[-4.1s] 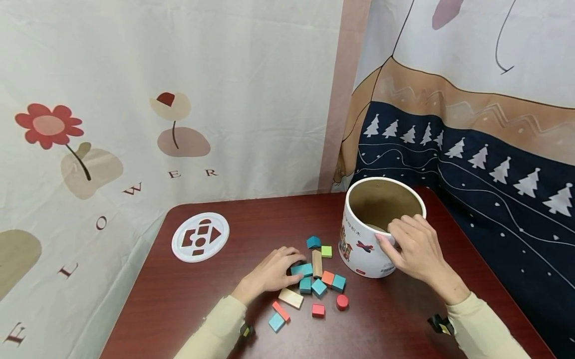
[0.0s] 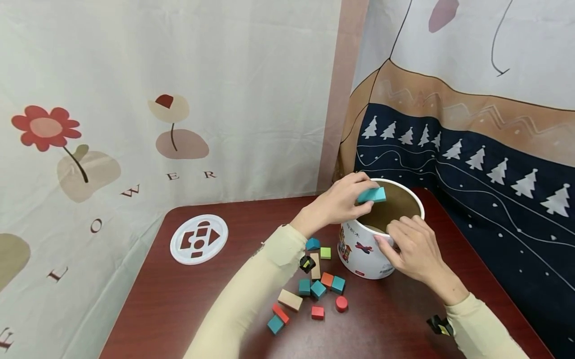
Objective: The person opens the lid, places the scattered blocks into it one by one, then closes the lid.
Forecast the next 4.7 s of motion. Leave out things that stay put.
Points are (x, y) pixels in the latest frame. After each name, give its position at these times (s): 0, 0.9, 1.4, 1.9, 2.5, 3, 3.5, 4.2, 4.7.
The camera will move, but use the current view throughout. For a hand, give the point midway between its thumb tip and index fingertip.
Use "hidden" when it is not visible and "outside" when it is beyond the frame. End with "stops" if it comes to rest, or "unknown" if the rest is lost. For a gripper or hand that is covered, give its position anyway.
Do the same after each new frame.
left hand: (369, 196) (374, 196) (372, 193) (356, 194) (318, 211) (310, 232) (311, 239) (310, 244) (308, 245)

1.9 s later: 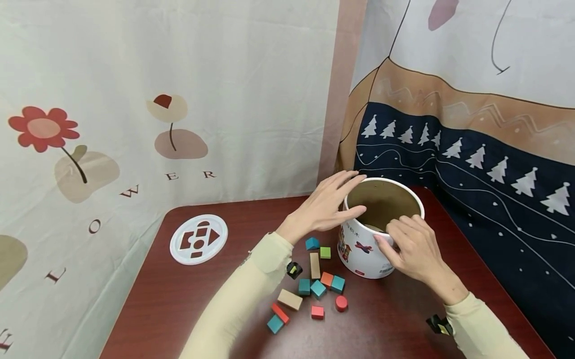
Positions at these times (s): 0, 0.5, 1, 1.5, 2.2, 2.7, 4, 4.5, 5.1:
dark teal triangular block: (312, 243) (312, 243) (312, 243) (312, 242) (312, 242) (310, 243) (310, 216) (322, 193) (358, 185)
left hand: (356, 193) (318, 211) (310, 231) (311, 239) (309, 244) (308, 244) (306, 217) (317, 196) (352, 186)

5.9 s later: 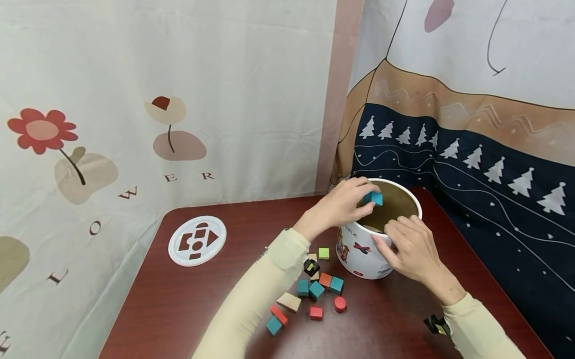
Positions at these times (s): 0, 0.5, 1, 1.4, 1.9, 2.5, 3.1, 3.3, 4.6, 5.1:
teal wedge block: (303, 287) (303, 287) (303, 287) (303, 287) (303, 287) (303, 287) (303, 287) (303, 287) (298, 283) (293, 277)
left hand: (371, 199) (369, 199) (363, 195) (340, 191) (312, 210) (292, 254) (298, 285) (299, 288) (295, 285) (292, 279)

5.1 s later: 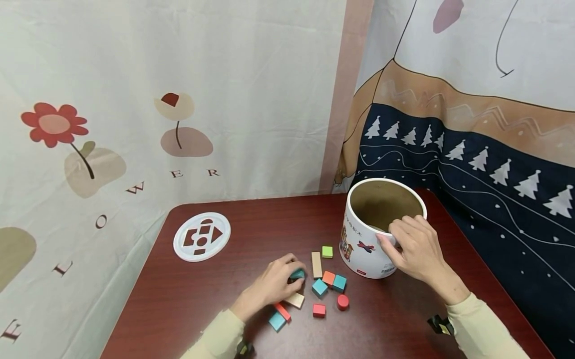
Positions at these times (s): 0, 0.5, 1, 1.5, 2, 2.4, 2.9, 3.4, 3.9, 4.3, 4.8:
teal wedge block: (297, 274) (293, 246) (309, 212) (336, 195) (369, 192) (379, 197) (379, 223) hidden hidden hidden hidden
left hand: (296, 276) (291, 248) (306, 213) (336, 195) (368, 194) (380, 199) (381, 201) (379, 200) (372, 202) (342, 212) (306, 240)

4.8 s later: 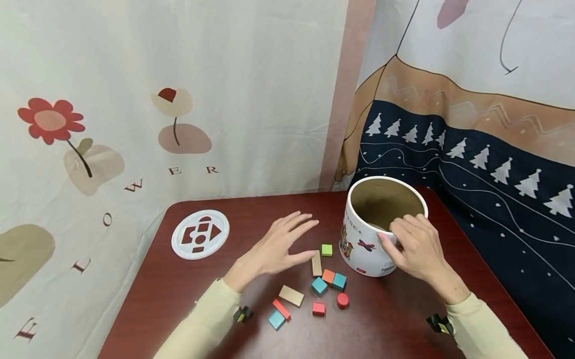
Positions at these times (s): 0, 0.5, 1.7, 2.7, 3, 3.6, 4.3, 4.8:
flat natural wood block: (291, 295) (291, 295) (289, 290) (290, 277) (292, 264) (305, 229) (332, 201) (360, 190)
left hand: (307, 239) (292, 278) (284, 293) (284, 279) (288, 266) (299, 230) (327, 201) (356, 191)

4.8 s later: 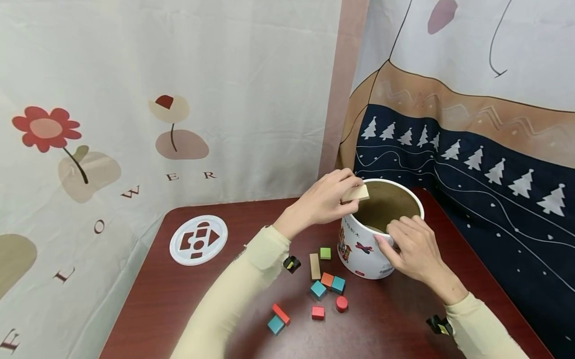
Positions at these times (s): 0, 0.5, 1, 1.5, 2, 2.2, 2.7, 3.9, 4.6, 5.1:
flat natural wood block: (356, 192) (374, 192) (379, 195) hidden hidden hidden hidden hidden hidden hidden
left hand: (352, 193) (370, 194) (375, 196) (376, 193) (374, 193) (370, 193) (344, 208) (290, 274) (282, 318) (278, 319)

